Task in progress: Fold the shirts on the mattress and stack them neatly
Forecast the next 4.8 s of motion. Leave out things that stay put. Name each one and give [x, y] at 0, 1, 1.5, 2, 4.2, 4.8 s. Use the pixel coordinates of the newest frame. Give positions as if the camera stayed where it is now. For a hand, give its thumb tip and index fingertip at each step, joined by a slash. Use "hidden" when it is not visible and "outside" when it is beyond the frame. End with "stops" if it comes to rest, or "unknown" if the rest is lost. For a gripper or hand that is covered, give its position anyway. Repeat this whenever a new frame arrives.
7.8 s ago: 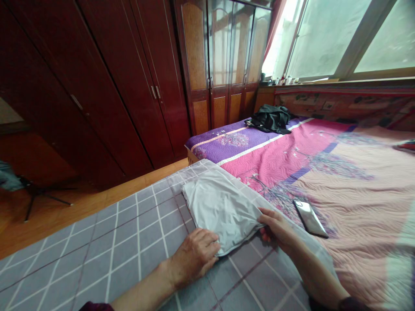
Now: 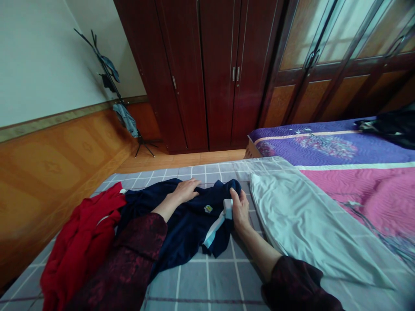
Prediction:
navy polo shirt with light blue and white stripes: [178, 223] [161, 233] [142, 271] [167, 245] [191, 186] [155, 163]
left hand: [197, 190]/[200, 185] [173, 194]/[171, 189] [136, 205]/[141, 192] [159, 219]/[155, 223] [82, 66]/[92, 74] [49, 162]/[74, 161]
right hand: [232, 189]/[232, 187] [214, 206]/[213, 195] unknown

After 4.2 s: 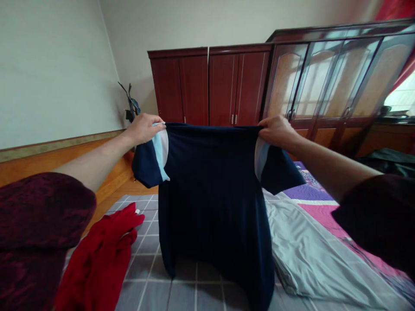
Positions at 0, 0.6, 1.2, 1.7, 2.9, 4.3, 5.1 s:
navy polo shirt with light blue and white stripes: [214, 203] [197, 182] [197, 224] [198, 250] [198, 251] [204, 260] [204, 260]
left hand: [165, 126]/[163, 127] [142, 176]/[144, 177] unknown
right hand: [262, 130]/[258, 132] [260, 188]/[249, 189] unknown

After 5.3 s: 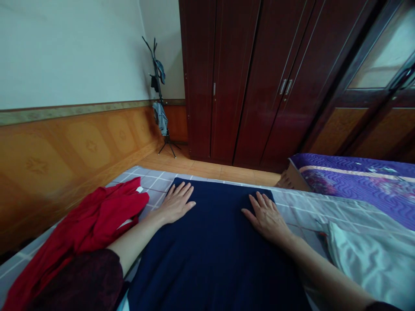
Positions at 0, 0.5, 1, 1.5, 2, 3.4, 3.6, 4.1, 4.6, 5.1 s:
navy polo shirt with light blue and white stripes: [215, 261] [215, 261] [215, 261] [215, 261] [215, 261] [215, 302] [216, 298] [207, 301] [196, 290] [192, 298]
left hand: [199, 206]/[198, 190] [214, 228]/[216, 205] [167, 256]/[176, 224] [156, 247]/[163, 218] outside/[138, 263] outside outside outside unknown
right hand: [240, 213]/[247, 197] [230, 220]/[232, 201] [216, 237]/[222, 213] [248, 257]/[255, 231] outside/[241, 277] unknown

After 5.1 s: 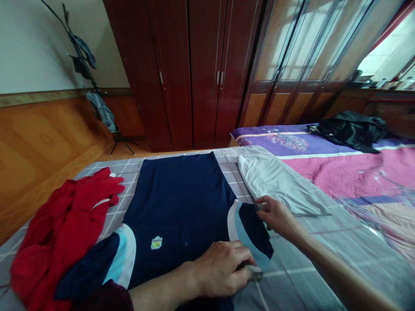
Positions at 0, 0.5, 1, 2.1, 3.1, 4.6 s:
navy polo shirt with light blue and white stripes: [178, 223] [178, 219] [179, 218] [183, 208] [181, 199] [180, 216]
left hand: [250, 276]/[255, 273] [244, 252]/[248, 235] [241, 258]/[248, 237] [214, 205]/[212, 191] [167, 179]/[156, 171] [250, 297]/[244, 266]
right hand: [261, 211]/[255, 206] [260, 209]/[263, 217] [257, 209]/[256, 207] [216, 154]/[219, 155] [162, 169]/[164, 161] [246, 205]/[246, 205]

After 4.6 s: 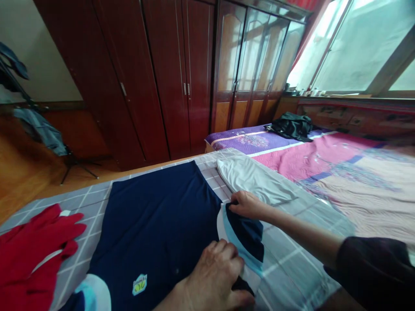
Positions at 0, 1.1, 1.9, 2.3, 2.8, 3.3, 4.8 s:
navy polo shirt with light blue and white stripes: [165, 240] [159, 242] [158, 246] [158, 245] [163, 243] [163, 243] [177, 226]
left hand: [253, 306]/[241, 273] [233, 258]/[241, 256] [211, 230]/[207, 209] [190, 223]/[195, 202] [203, 225]/[208, 208] [213, 235]/[212, 213] outside
right hand: [231, 207]/[231, 207] [243, 231]/[245, 232] [229, 249]/[221, 233] [245, 301]/[229, 285] [221, 224]/[208, 214] [218, 247]/[211, 216] outside

